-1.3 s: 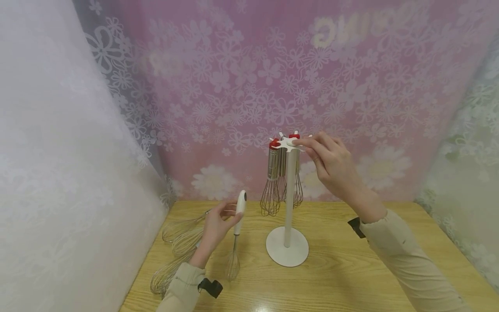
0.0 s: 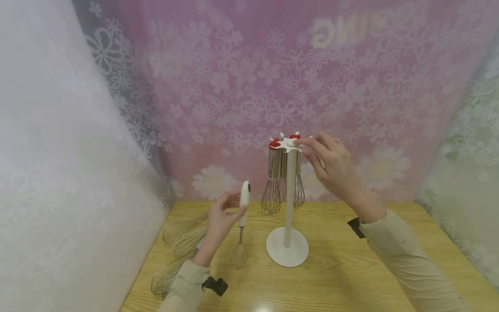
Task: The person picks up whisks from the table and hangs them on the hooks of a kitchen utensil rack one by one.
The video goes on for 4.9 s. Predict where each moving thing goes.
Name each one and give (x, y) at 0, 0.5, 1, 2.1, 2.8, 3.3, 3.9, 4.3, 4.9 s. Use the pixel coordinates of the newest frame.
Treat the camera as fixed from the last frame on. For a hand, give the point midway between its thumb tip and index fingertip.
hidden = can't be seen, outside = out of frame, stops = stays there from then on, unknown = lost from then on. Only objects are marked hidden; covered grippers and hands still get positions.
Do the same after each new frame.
white-handled whisk: (242, 220) (245, 215) (247, 211) (254, 202) (257, 195) (258, 190) (258, 183) stops
left hand: (251, 199) (253, 195) (255, 191) (260, 181) (264, 174) (267, 168) (268, 162) stops

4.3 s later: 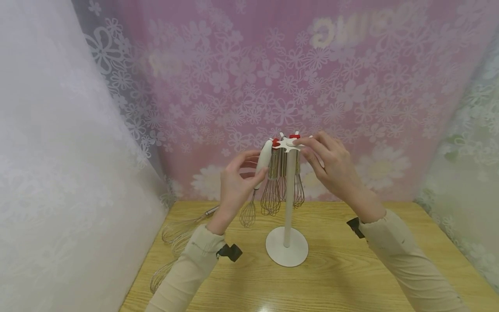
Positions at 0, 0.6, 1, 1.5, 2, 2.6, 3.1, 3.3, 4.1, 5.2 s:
white-handled whisk: (258, 181) (259, 181) (261, 182) (268, 183) (272, 184) (272, 184) (272, 182) (273, 180) stops
left hand: (270, 161) (271, 160) (273, 161) (279, 162) (281, 163) (280, 163) (279, 163) (279, 162) (258, 166) (227, 194)

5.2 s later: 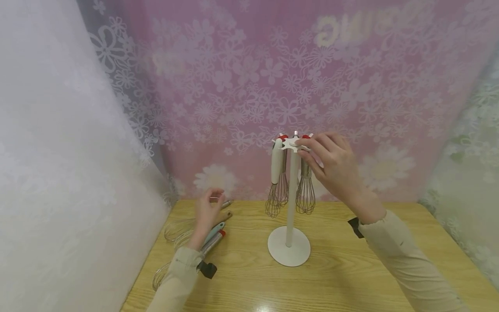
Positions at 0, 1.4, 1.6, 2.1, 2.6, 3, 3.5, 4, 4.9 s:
steel whisk with red cap: (200, 256) (200, 256) (200, 256) (199, 257) (200, 258) (201, 257) (211, 253) (217, 245) (223, 234)
left hand: (230, 193) (222, 231) (221, 234) (223, 238) (226, 244) (227, 243) (230, 236) (233, 226) (240, 214)

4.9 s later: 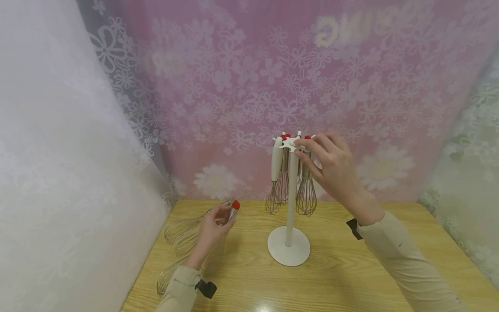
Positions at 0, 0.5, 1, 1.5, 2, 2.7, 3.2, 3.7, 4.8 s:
steel whisk with red cap: (223, 234) (229, 230) (238, 226) (241, 224) (246, 219) (252, 212) (256, 208) (258, 204) (263, 192)
left hand: (240, 214) (242, 209) (248, 206) (251, 203) (254, 197) (261, 189) (265, 186) (267, 182) (272, 169)

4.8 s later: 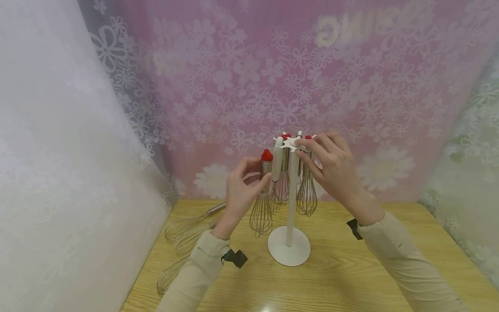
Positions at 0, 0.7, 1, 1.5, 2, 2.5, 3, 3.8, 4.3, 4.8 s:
steel whisk with red cap: (264, 192) (265, 187) (267, 186) (271, 187) (275, 186) (276, 186) stops
left hand: (272, 169) (278, 161) (280, 160) (284, 161) (286, 162) (287, 162) (286, 165) (283, 164) (265, 167) (251, 175)

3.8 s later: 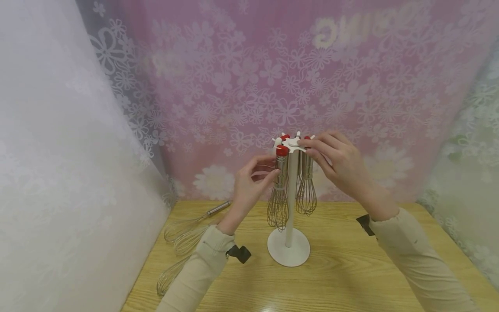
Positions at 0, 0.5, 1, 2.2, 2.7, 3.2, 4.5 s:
blue-handled whisk: (187, 260) (187, 260) (187, 260) (187, 260) (187, 260) (187, 260) (202, 248)
left hand: (282, 165) (264, 167) (250, 176) (228, 196) (223, 204) (224, 218) (222, 234)

